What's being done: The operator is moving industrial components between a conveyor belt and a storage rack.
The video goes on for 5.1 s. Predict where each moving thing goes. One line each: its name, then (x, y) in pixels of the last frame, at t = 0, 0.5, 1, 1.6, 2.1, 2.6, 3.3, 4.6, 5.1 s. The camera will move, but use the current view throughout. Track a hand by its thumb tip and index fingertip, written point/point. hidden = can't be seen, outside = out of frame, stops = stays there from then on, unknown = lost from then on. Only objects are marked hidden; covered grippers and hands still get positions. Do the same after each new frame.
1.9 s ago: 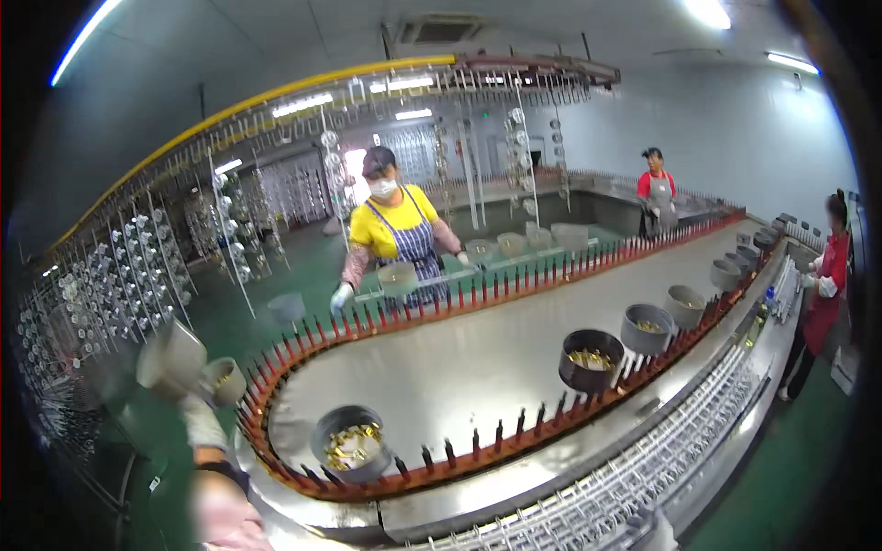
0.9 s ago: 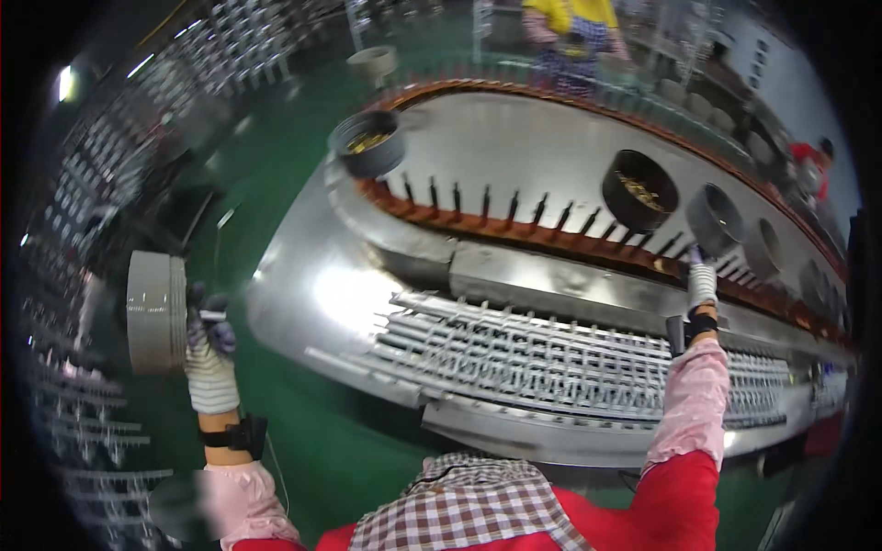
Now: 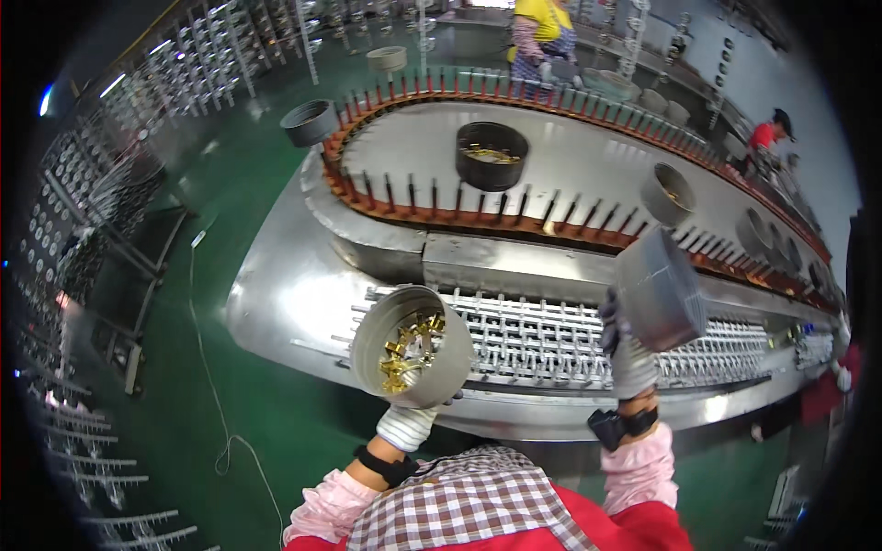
beige-gray cylindrical cup with gold parts: (411, 347) (452, 345) (462, 342) (437, 338) (408, 356) (409, 346) (440, 329) (566, 369) (553, 360)
blue-gray cylindrical cup with gold parts: (659, 289) (639, 384) (623, 398) (576, 361) (519, 374) (522, 364) (569, 350) (696, 382) (647, 367)
gray cylindrical cup with gold parts: (773, 244) (773, 244) (773, 244) (773, 244) (717, 226) (768, 228) (697, 367) (716, 376) (683, 372)
teal-gray cylindrical cup with gold parts: hidden hidden hidden hidden (827, 288) (827, 288) (827, 288) (827, 288) (774, 262)
left hand: (439, 378)/(450, 371) (459, 385)/(459, 364) (467, 381)/(467, 363) (460, 386)/(455, 378) (446, 395)/(438, 393) (444, 396)/(438, 393) (463, 378)/(457, 363) (647, 410)/(637, 393) (631, 406)/(620, 399)
right hand: (626, 310)/(613, 302) (578, 388)/(582, 369) (561, 387)/(561, 376) (711, 307)/(712, 299) (679, 247)/(678, 246) (722, 242)/(718, 240) (637, 376)/(636, 366) (721, 364)/(713, 355) (731, 275)/(733, 270)

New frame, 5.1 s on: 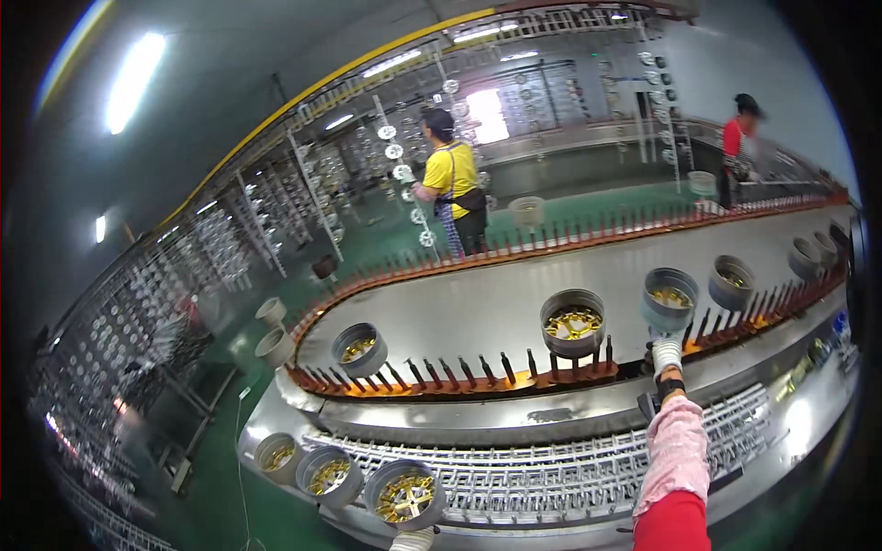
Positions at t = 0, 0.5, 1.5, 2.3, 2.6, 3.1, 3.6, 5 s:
beige-gray cylindrical cup with gold parts: (280, 457) (301, 464) (309, 461) (316, 482) (337, 484) (362, 484) (456, 500) (428, 500)
blue-gray cylindrical cup with gold parts: (329, 475) (355, 481) (370, 471) (379, 489) (391, 488) (405, 494) (497, 500) (481, 494)
gray cylindrical cup with gold parts: (405, 496) (447, 493) (462, 484) (487, 509) (501, 500) (510, 501) (618, 483) (596, 485)
teal-gray cylindrical cup with gold parts: (668, 299) (667, 274) (581, 490) (593, 491) (630, 488) (608, 486) (702, 449) (707, 450)
beige cylindrical cup with gold parts: hidden hidden (798, 273) (798, 273) (798, 273) (763, 269) (771, 241) (782, 399)
left hand: (431, 532)/(429, 524) (467, 522)/(465, 517) (476, 509)/(480, 501) (546, 538)/(541, 523) (566, 532)/(567, 519) (563, 530)/(559, 524) (635, 509)/(630, 499) (630, 500)/(627, 491)
right hand: (648, 346)/(652, 336) (657, 323)/(656, 312) (562, 498)/(560, 490) (555, 507)/(552, 500) (652, 491)/(639, 481) (738, 301)/(738, 295) (744, 279)/(742, 278) (712, 447)/(710, 435)

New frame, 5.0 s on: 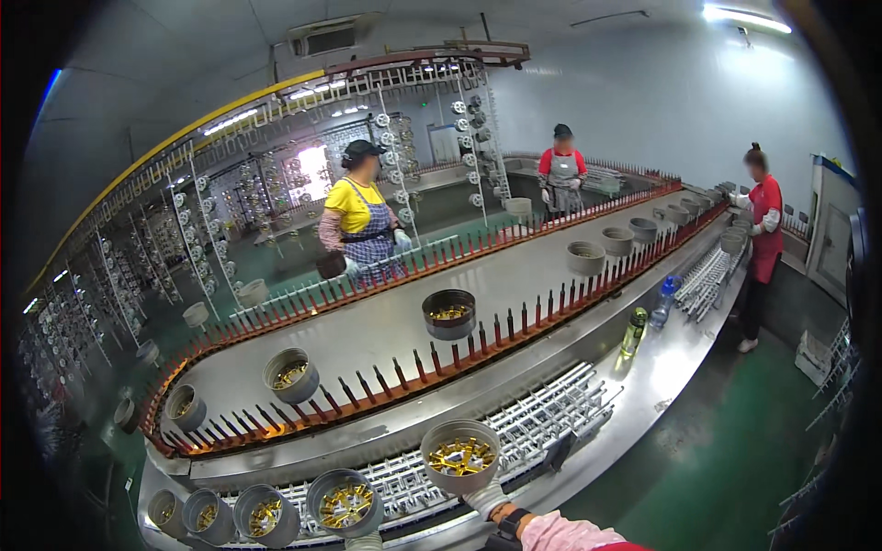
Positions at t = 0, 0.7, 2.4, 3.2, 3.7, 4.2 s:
beige-gray cylindrical cup with gold parts: (168, 512) (174, 512) (231, 496) (263, 504) (246, 514) (259, 514)
blue-gray cylindrical cup with gold parts: (208, 517) (211, 515) (267, 505) (298, 508) (283, 515) (300, 510)
gray cylindrical cup with gold parts: (266, 517) (266, 513) (316, 510) (344, 510) (338, 509) (356, 501)
teal-gray cylindrical cup with gold parts: (345, 503) (347, 498) (382, 501) (408, 497) (406, 490) (427, 480)
beige cylindrical cup with gold parts: (460, 456) (454, 461) (505, 446) (533, 424) (533, 422) (547, 415)
beige cylindrical cup with gold parts: (617, 241) (617, 241) (567, 272) (622, 285) (624, 338) (617, 360)
left hand: (369, 538)/(368, 529) (375, 522)/(373, 513) (418, 522)/(414, 515) (449, 513)/(445, 516) (442, 514)/(436, 508) (462, 503)/(454, 494)
right hand: (451, 488)/(447, 475) (459, 482)/(459, 466) (553, 310)/(555, 304) (609, 340)/(601, 331) (599, 391)/(594, 382) (584, 404)/(582, 390)

